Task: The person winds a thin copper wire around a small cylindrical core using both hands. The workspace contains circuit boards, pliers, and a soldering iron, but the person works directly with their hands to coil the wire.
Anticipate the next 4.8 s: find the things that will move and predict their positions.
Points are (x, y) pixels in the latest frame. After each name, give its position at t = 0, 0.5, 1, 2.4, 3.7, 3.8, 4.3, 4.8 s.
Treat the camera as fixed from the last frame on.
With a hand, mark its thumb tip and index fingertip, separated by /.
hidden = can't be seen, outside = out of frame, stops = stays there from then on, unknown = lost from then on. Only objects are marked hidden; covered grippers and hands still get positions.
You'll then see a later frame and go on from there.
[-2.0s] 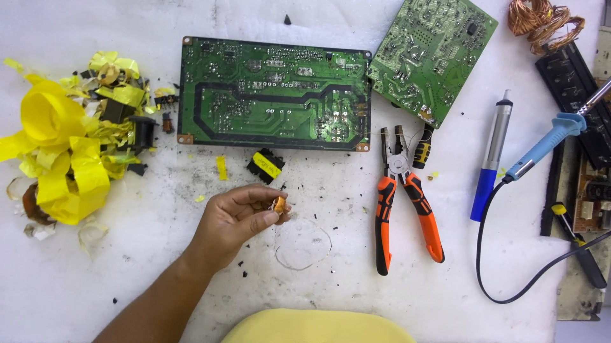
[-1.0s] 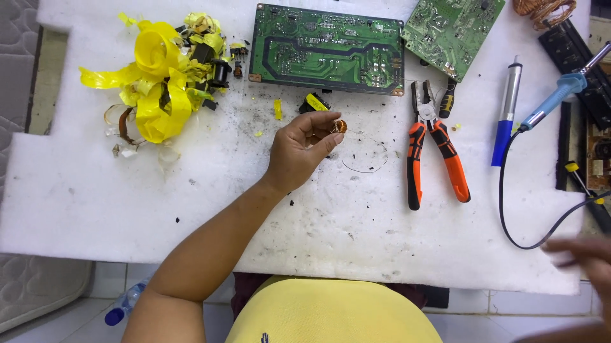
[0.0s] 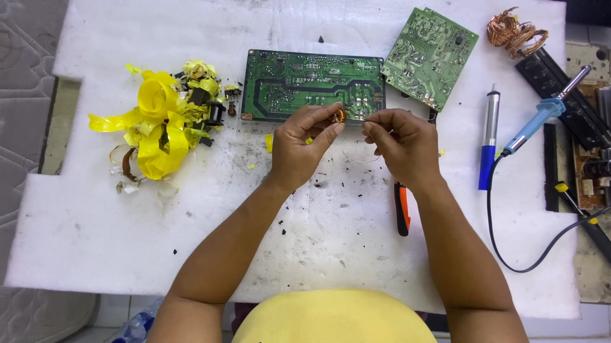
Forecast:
small copper-wound core with trailing wire: (339, 116) (343, 130) (352, 135) (356, 127) (353, 130) (353, 130) (328, 105) (330, 107)
left hand: (340, 126)/(339, 103) (346, 136)/(347, 117) (350, 142)/(354, 125) (354, 137)/(356, 119) (354, 137)/(354, 120) (354, 138)/(355, 120) (326, 114)/(327, 102) (331, 116)/(328, 101)
right hand: (369, 126)/(366, 121) (351, 141)/(350, 128) (349, 163)/(353, 149) (361, 136)/(358, 136) (354, 154)/(367, 146) (359, 145)/(361, 146) (343, 198)/(336, 199) (353, 157)/(361, 150)

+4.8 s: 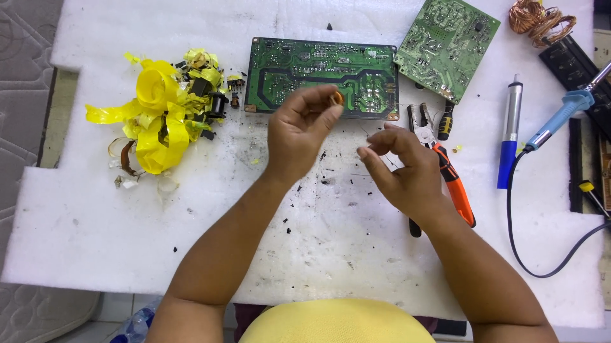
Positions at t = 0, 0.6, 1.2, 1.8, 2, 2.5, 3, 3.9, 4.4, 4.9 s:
small copper-wound core with trailing wire: (338, 97) (365, 121) (370, 126) (373, 131) (366, 122) (376, 131) (369, 125) (369, 131) (375, 132) (349, 113)
left hand: (339, 107)/(336, 91) (361, 130)/(363, 109) (365, 135)/(369, 113) (370, 143)/(374, 118) (364, 133)/(365, 108) (372, 141)/(374, 118) (365, 135)/(367, 111) (366, 135)/(371, 121) (372, 141)/(376, 128) (348, 121)/(349, 103)
right hand: (363, 152)/(371, 144) (374, 144)/(368, 142) (379, 145)/(383, 129) (381, 136)/(378, 129) (384, 133)/(381, 128) (389, 135)/(382, 133) (384, 135)/(378, 129) (371, 141)/(379, 138) (373, 141)/(380, 156) (365, 164)/(350, 154)

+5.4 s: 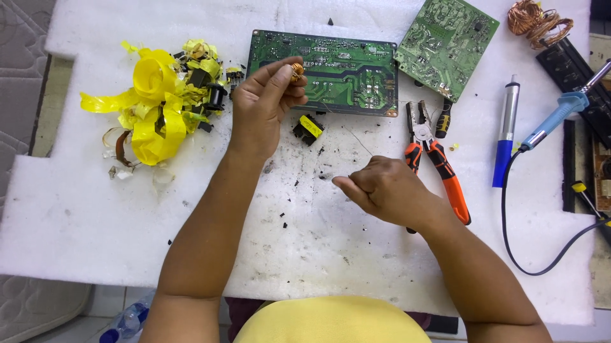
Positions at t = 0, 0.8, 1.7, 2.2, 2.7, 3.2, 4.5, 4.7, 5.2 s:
small copper-wound core with trailing wire: (296, 71) (365, 119) (373, 130) (369, 128) (376, 130) (355, 112) (368, 125) (370, 126) (359, 112)
left hand: (288, 71)/(299, 62) (358, 126)/(364, 106) (372, 139)/(375, 118) (366, 134)/(373, 119) (370, 137)/(377, 123) (352, 123)/(355, 101) (361, 129)/(367, 110) (362, 131)/(370, 113) (353, 121)/(356, 99)
right hand: (337, 186)/(371, 198) (379, 133)/(377, 127) (378, 133)/(377, 133) (376, 135)/(382, 129) (371, 140)/(381, 154) (358, 178)/(350, 167) (375, 133)/(373, 132) (379, 136)/(374, 138) (373, 140)/(372, 135)

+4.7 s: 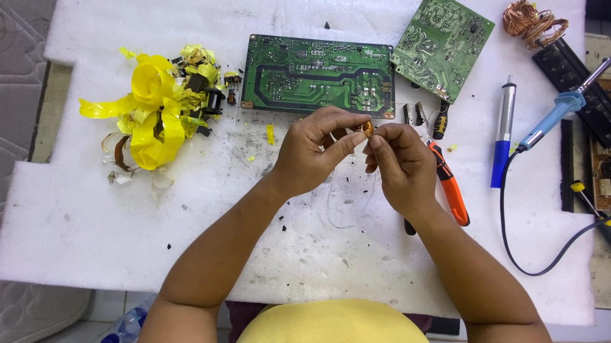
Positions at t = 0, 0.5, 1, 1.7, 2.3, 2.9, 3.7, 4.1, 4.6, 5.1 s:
small copper-wound core with trailing wire: (367, 129) (355, 114) (370, 130) (361, 125) (343, 104) (305, 78) (366, 127) stops
left hand: (359, 134)/(366, 115) (349, 124)/(352, 102) (367, 140)/(371, 121) (359, 132)/(362, 113) (339, 113)/(341, 93) (303, 87)/(305, 74) (359, 133)/(365, 114) (363, 137)/(367, 112) (365, 141)/(370, 119) (363, 138)/(369, 119)
right hand: (376, 139)/(371, 140) (370, 143)/(369, 137) (368, 138)/(383, 125) (359, 156)/(372, 140) (362, 166)/(339, 155) (323, 225)/(303, 225) (379, 138)/(374, 136) (372, 139)/(374, 138) (372, 141)/(377, 134) (371, 150)/(375, 154)

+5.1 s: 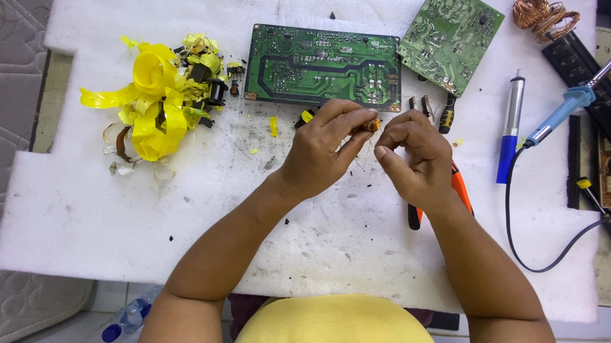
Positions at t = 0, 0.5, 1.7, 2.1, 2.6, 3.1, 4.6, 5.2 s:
small copper-wound core with trailing wire: (372, 124) (361, 113) (325, 79) (316, 73) (361, 107) (378, 123) (374, 131) (339, 94)
left hand: (368, 131)/(375, 112) (360, 123)/(363, 101) (325, 89)/(323, 70) (317, 83)/(314, 67) (353, 113)/(361, 95) (370, 128)/(377, 109) (370, 135)/(378, 119) (339, 104)/(341, 81)
right hand: (376, 144)/(381, 148) (369, 156)/(368, 151) (344, 222)/(359, 221) (332, 249)/(320, 251) (385, 132)/(389, 112) (389, 131)/(382, 130) (372, 140)/(385, 147) (351, 169)/(345, 150)

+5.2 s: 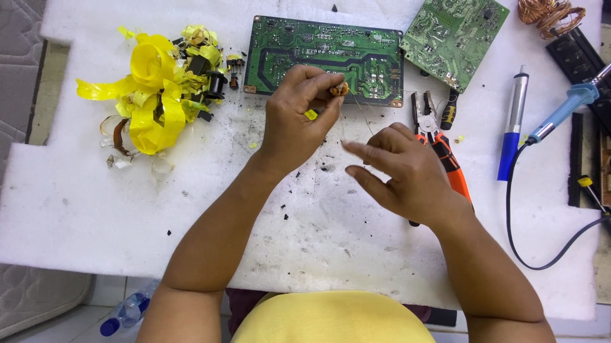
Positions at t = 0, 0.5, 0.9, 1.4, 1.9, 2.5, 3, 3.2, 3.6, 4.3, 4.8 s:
small copper-wound core with trailing wire: (340, 89) (312, 68) (320, 69) (353, 98) (375, 120) (380, 119) (377, 116) (374, 112) (384, 125) (374, 119) (375, 129)
left hand: (340, 98)/(342, 75) (314, 76)/(311, 54) (322, 82)/(322, 62) (348, 106)/(352, 84) (375, 128)/(379, 106) (369, 126)/(379, 103) (368, 123)/(375, 98) (365, 119)/(375, 94) (376, 132)/(385, 108) (371, 127)/(376, 106) (376, 139)/(381, 115)
right hand: (351, 165)/(345, 146) (342, 210)/(325, 179) (347, 177)/(336, 177) (398, 143)/(392, 151) (387, 120)/(390, 117) (389, 131)/(385, 130) (381, 131)/(380, 126) (387, 128)/(384, 124) (393, 128)/(389, 127) (378, 128)/(384, 119) (396, 123)/(392, 114)

